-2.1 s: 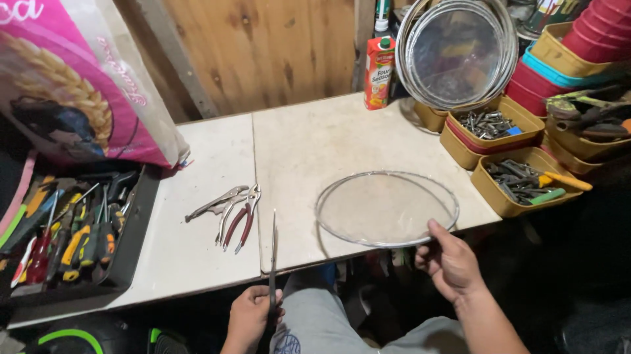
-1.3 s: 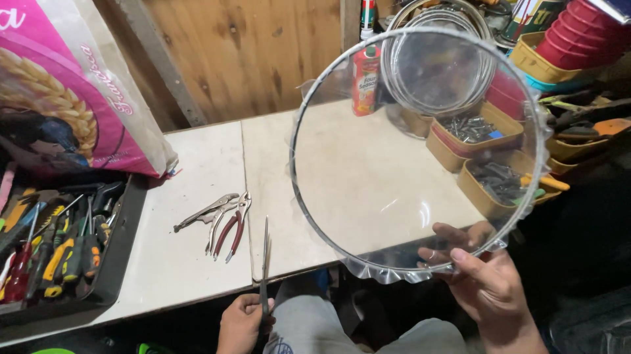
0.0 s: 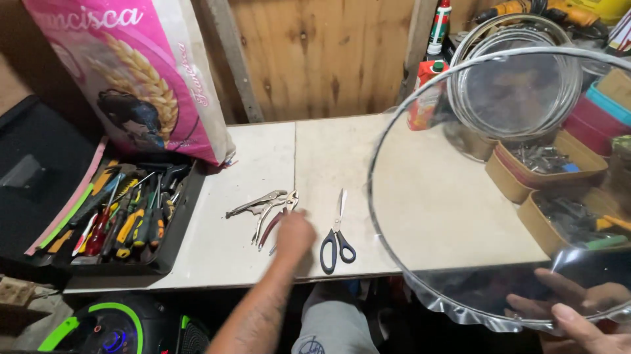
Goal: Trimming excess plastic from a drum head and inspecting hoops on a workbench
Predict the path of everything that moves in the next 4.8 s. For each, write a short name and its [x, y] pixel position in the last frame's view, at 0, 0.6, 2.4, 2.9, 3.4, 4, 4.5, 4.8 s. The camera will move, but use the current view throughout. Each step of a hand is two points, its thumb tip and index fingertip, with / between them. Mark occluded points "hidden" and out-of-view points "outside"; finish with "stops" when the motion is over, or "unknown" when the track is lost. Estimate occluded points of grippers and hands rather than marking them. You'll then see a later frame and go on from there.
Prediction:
clear plastic drum head with metal hoop: [523, 189] [507, 178] [448, 204] [448, 205] [452, 211] [469, 213] [464, 219] [465, 221]
silver locking pliers: [262, 206] [260, 204] [404, 317] [402, 320] [400, 323] [394, 318] stops
left hand: [310, 236]/[306, 221] [267, 233]/[244, 208] [407, 349]/[410, 306] unknown
right hand: [586, 316]/[554, 287] [538, 306]/[558, 301] [525, 300]/[536, 290] [523, 298]/[533, 292] [522, 305]/[533, 298] [517, 321]/[535, 319] [513, 323]/[531, 321] [515, 324]/[530, 321]

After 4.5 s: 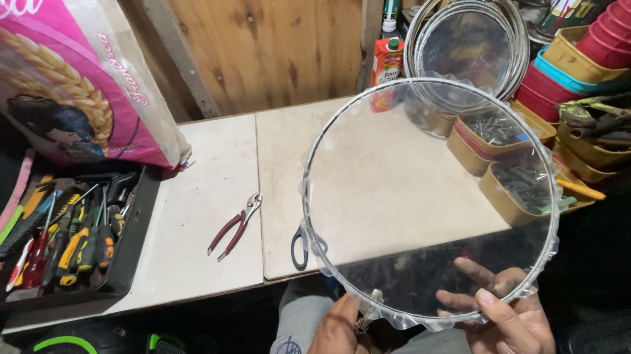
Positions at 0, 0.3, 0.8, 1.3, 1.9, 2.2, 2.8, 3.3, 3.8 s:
clear plastic drum head with metal hoop: [430, 201] [430, 203] [429, 206] [430, 206] [428, 209] [428, 211] [444, 204] stops
left hand: [351, 345]/[370, 283] [352, 341]/[377, 291] [361, 335]/[371, 282] [367, 303]/[377, 295] [381, 312]/[375, 318] [381, 312]/[375, 322] [369, 330]/[376, 285] [378, 318]/[375, 291] [376, 326]/[378, 298]
right hand: [482, 299]/[498, 296] [484, 299]/[497, 295] [483, 303]/[496, 298] [486, 306]/[499, 301] [484, 309]/[498, 304] [486, 310]/[500, 306] [489, 314]/[506, 312] [485, 310]/[504, 309] [486, 309]/[506, 309]

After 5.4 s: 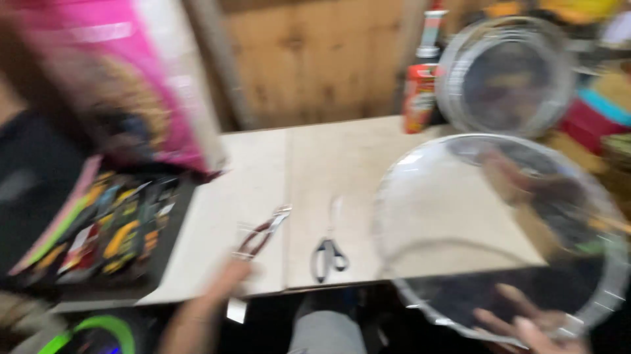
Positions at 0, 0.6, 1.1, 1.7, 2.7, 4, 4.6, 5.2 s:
clear plastic drum head with metal hoop: [501, 238] [444, 245] [403, 264] [404, 256] [412, 263] [416, 262] [400, 271] [401, 283]
silver locking pliers: [240, 258] [105, 215] [116, 227] stops
left hand: [257, 271]/[256, 269] [119, 202]/[107, 211] [274, 212]/[299, 219] [314, 233]/[319, 217] [333, 268]/[331, 227] [310, 230]/[315, 239] [303, 233]/[312, 244] [305, 244]/[314, 252]
right hand: [533, 327]/[515, 302] [503, 332]/[513, 328] [500, 315]/[495, 316] [501, 326]/[458, 297] [515, 324]/[477, 298] [498, 345]/[484, 314] [520, 328]/[482, 304] [533, 322]/[487, 303]

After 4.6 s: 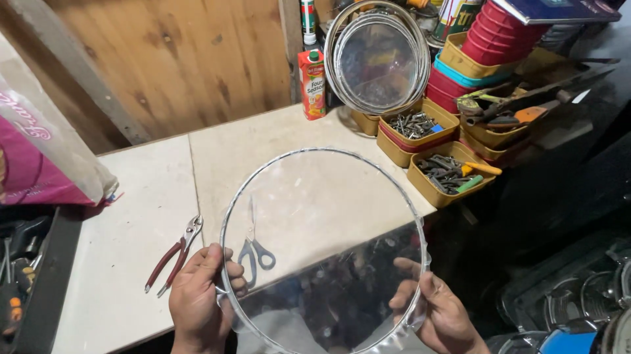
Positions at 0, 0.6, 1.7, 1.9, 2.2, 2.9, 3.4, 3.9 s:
clear plastic drum head with metal hoop: [323, 254] [327, 265] [326, 219] [326, 219] [326, 219] [318, 218] [312, 225] [309, 228]
black-handled scissors: [252, 244] [252, 244] [248, 251] [241, 265] [222, 274] [256, 278] [258, 280] [259, 285]
left hand: [215, 246]/[228, 253] [217, 257]/[230, 262] [243, 277]/[238, 275] [237, 294]/[231, 291] [219, 296]/[209, 300] [242, 321]/[237, 296] [225, 323]/[230, 295] [222, 328]/[235, 294]
right hand: [426, 273]/[397, 262] [435, 265]/[400, 260] [357, 293]/[353, 288] [370, 289]/[367, 283] [379, 268]/[379, 246] [346, 250]/[353, 215] [330, 257]/[345, 221] [321, 274]/[342, 243]

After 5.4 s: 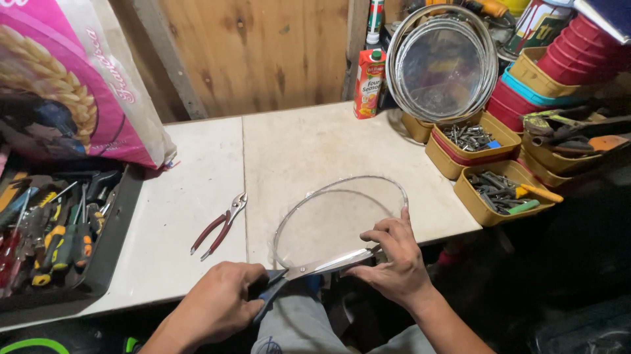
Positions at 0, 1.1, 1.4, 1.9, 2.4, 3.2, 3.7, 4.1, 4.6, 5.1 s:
black-handled scissors: [300, 270] [306, 270] [304, 274] [291, 273] [291, 274] [302, 275] [302, 271] [306, 269] [309, 269] [315, 268]
left hand: [256, 302]/[255, 295] [268, 307]/[261, 299] [266, 310]/[264, 299] [250, 306]/[253, 299] [251, 304]/[245, 300] [265, 312]/[257, 307] [252, 307]/[250, 302] [261, 304]/[260, 300] stops
right hand: [344, 271]/[365, 235] [347, 266]/[370, 214] [375, 258]/[380, 230] [375, 262]/[384, 230] [372, 263]/[382, 230] [371, 252]/[380, 218] [364, 253]/[380, 215] [355, 261]/[377, 216] [349, 266]/[376, 218] [343, 267]/[370, 219]

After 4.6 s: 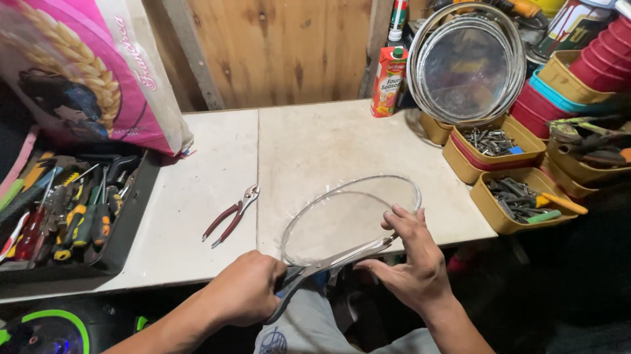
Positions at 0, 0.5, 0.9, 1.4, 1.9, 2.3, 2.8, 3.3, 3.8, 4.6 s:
left hand: [267, 295]/[262, 292] [270, 296]/[269, 293] [274, 294]/[275, 289] [280, 290]/[279, 281] [259, 273]/[264, 271] [265, 274]/[266, 273] [268, 275]/[268, 268] [269, 265]/[269, 257] [279, 260]/[274, 259] [272, 268]/[273, 269]
right hand: [357, 266]/[388, 219] [351, 267]/[382, 220] [340, 272]/[338, 263] [350, 255]/[353, 257] [351, 243]/[358, 247] [350, 237]/[363, 239] [354, 224]/[359, 230] [348, 222]/[350, 229] [347, 220]/[349, 227] [345, 235]/[338, 219]

